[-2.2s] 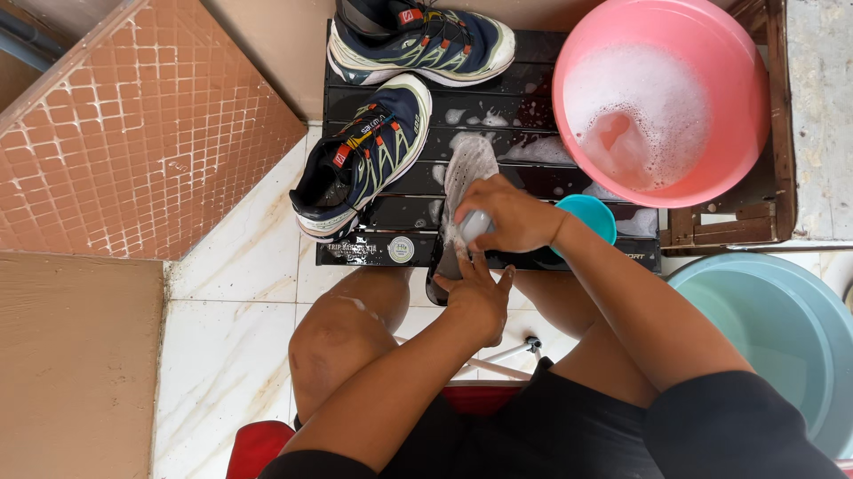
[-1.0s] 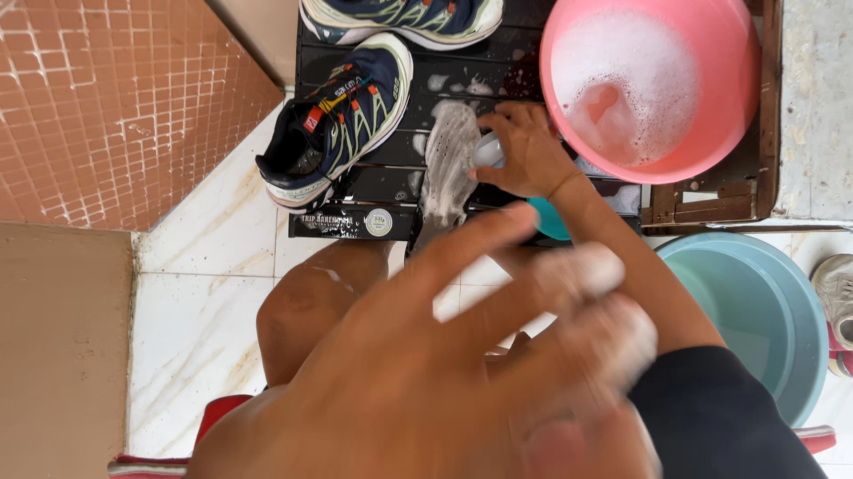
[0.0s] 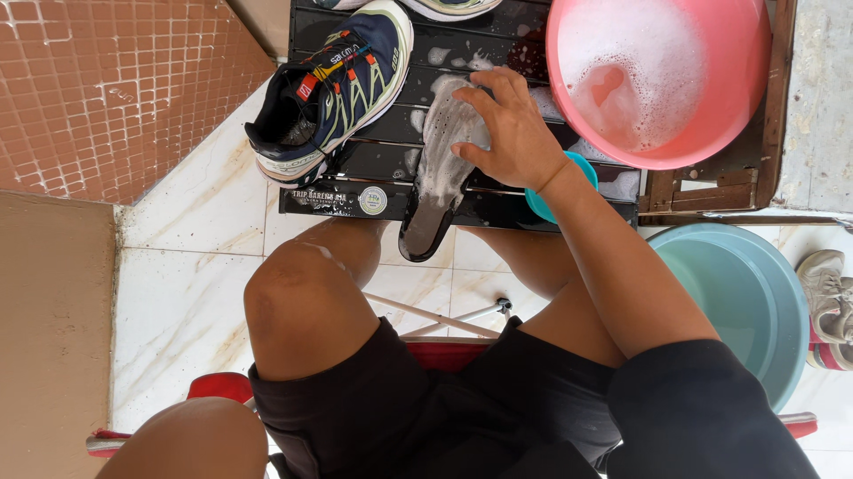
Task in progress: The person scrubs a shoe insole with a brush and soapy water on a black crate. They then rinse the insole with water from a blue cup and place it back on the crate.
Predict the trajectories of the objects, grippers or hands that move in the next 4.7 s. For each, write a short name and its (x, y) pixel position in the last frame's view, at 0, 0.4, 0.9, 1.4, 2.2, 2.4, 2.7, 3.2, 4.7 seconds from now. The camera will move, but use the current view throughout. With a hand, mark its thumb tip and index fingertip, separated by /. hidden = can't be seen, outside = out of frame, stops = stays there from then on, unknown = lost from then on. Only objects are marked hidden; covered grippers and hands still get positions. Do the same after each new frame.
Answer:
small white scrub brush: (481, 132) (482, 132) (482, 133) (461, 152) (445, 177) (468, 138) (476, 130) (460, 189) (447, 164)
left hand: (521, 375)/(558, 426) (453, 217)/(473, 218) (450, 265)/(460, 207) (455, 283)/(465, 224) (445, 296)/(450, 264) (449, 295)/(447, 269) (453, 292)/(443, 269) (455, 305)/(445, 275) (454, 300)/(448, 269)
right hand: (455, 147)/(458, 94) (457, 147)/(455, 99) (468, 151)/(475, 96) (453, 169)/(456, 130) (445, 195)/(435, 166) (455, 171)/(449, 142) (467, 153)/(468, 120) (457, 199)/(449, 172) (441, 178)/(433, 148)

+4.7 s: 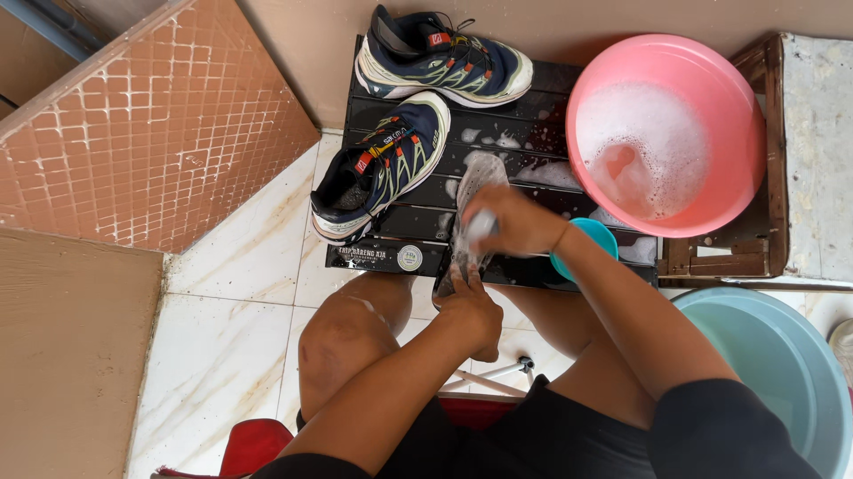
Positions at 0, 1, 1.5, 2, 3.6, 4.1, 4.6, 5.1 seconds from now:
grey soapy shoe insole: (467, 226) (475, 228) (475, 226) (475, 222) (478, 200) (480, 221) (472, 224) (473, 227)
small white scrub brush: (480, 226) (468, 170) (475, 157) (479, 158) (490, 196) (490, 196) (490, 196) (483, 200)
left hand: (484, 353)/(476, 323) (486, 352)/(480, 314) (489, 350)/(480, 309) (488, 350)/(479, 307) (504, 302)/(493, 276) (499, 291)/(497, 250) (501, 290)/(492, 260) (497, 333)/(488, 295)
right hand: (474, 238)/(467, 212) (465, 195)/(463, 174) (461, 185)/(467, 162) (464, 184)/(474, 161) (473, 262)/(479, 243) unknown

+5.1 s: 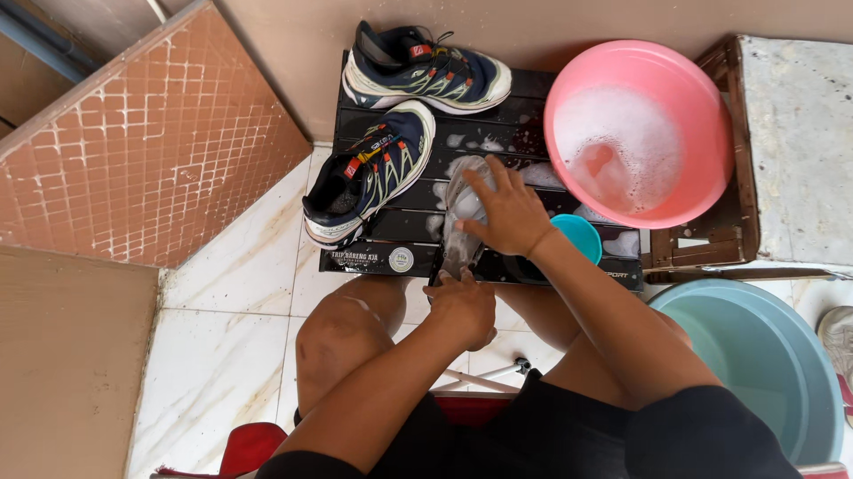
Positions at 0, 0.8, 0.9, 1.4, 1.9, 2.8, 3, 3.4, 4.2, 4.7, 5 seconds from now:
small white scrub brush: (469, 202) (462, 215) (452, 248) (446, 240) (447, 226) (481, 227) (474, 257) (496, 207) (483, 170) (471, 175) (480, 153)
right hand: (457, 224)/(467, 174) (457, 240)/(453, 207) (451, 259)/(439, 229) (448, 246)/(438, 220) (447, 242)/(448, 213) (477, 249)/(473, 231) (474, 254)/(467, 237) (485, 232)/(481, 214) (470, 201)/(471, 178) (460, 204)/(464, 178) (466, 180)/(471, 160)

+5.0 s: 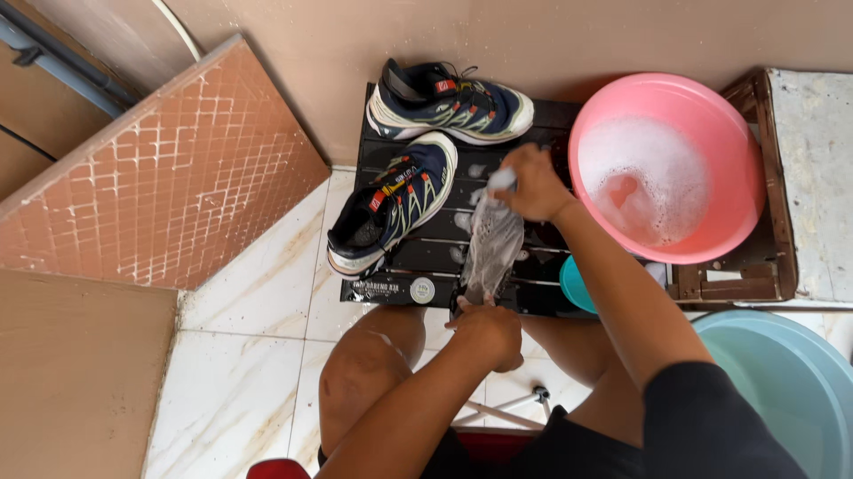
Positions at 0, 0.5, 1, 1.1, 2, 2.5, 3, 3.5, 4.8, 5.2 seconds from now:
grey soapy shoe insole: (493, 246) (489, 252) (488, 256) (493, 250) (482, 252) (491, 250) (491, 252) (489, 248) (498, 250) (494, 265)
small white scrub brush: (503, 181) (484, 197) (474, 218) (497, 179) (491, 231) (510, 227) (516, 217) (516, 221) hidden (548, 208)
left hand: (515, 356)/(501, 326) (512, 349)/(498, 324) (503, 351)/(497, 324) (500, 348)/(499, 322) (513, 359)/(504, 317) (509, 354)/(503, 318) (510, 351)/(503, 317) (479, 287)/(475, 271) (477, 257)/(461, 219) (509, 329)/(509, 288)
right hand: (487, 208)/(493, 188) (472, 221)/(478, 198) (470, 228)/(477, 204) (480, 201)/(491, 181) (488, 246)/(493, 222) (497, 249)/(504, 227) (500, 247)/(505, 223) (503, 234)/(521, 218) (519, 225)/(531, 218) (546, 237)/(533, 221)

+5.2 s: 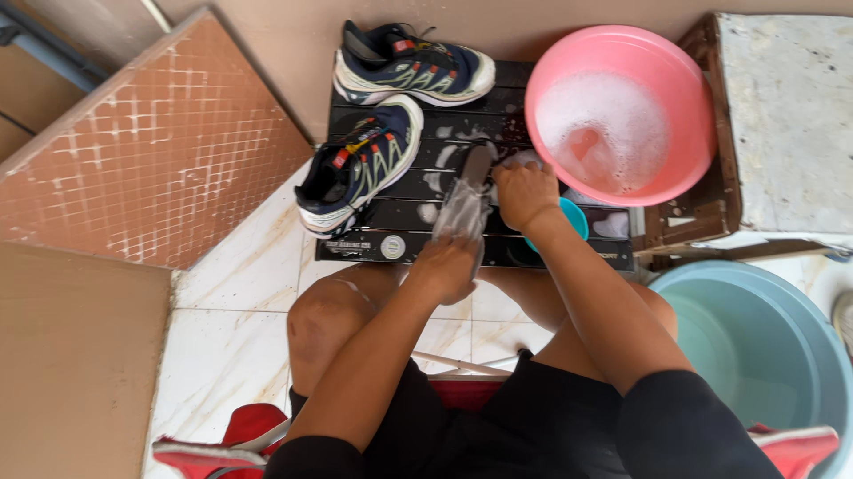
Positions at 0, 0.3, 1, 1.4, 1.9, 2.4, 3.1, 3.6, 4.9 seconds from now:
small white scrub brush: (513, 165) (534, 129) (466, 188) (456, 161) (453, 155) (440, 170) (435, 202) (459, 160) (461, 196)
left hand: (476, 279)/(477, 242) (470, 298)/(468, 252) (472, 298)/(467, 249) (463, 312)/(466, 252) (467, 318)/(467, 254) (468, 316)/(466, 253) stops
right hand: (512, 193)/(500, 179) (534, 144)/(535, 114) (470, 196)/(445, 183) (443, 219)/(439, 195) (442, 185)/(441, 160) (433, 204)/(432, 176) (437, 214)/(431, 188) (450, 177)/(459, 153) (456, 205)/(460, 178)

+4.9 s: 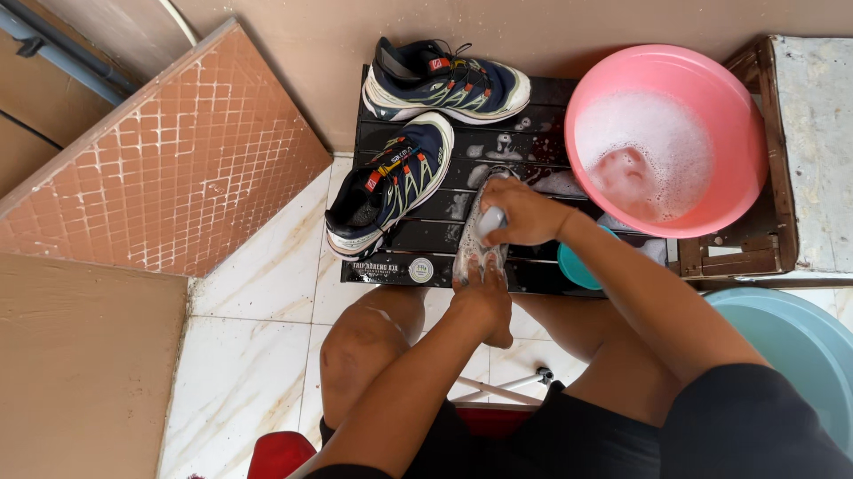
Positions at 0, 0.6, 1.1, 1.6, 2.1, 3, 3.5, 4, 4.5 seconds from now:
grey soapy shoe insole: (480, 242) (480, 238) (480, 239) (480, 244) (482, 245) (482, 245) (489, 222) (483, 239) (484, 235)
small white scrub brush: (490, 221) (503, 219) (503, 217) (486, 235) (467, 243) (467, 214) (456, 245) (480, 203) (492, 177)
right hand: (486, 230)/(490, 202) (503, 247)/(499, 225) (497, 246)/(498, 224) (486, 245)/(485, 223) (468, 242)/(465, 217) (464, 224)/(467, 201) (461, 245)/(460, 222) (472, 222)/(476, 199) (485, 194)/(501, 166)

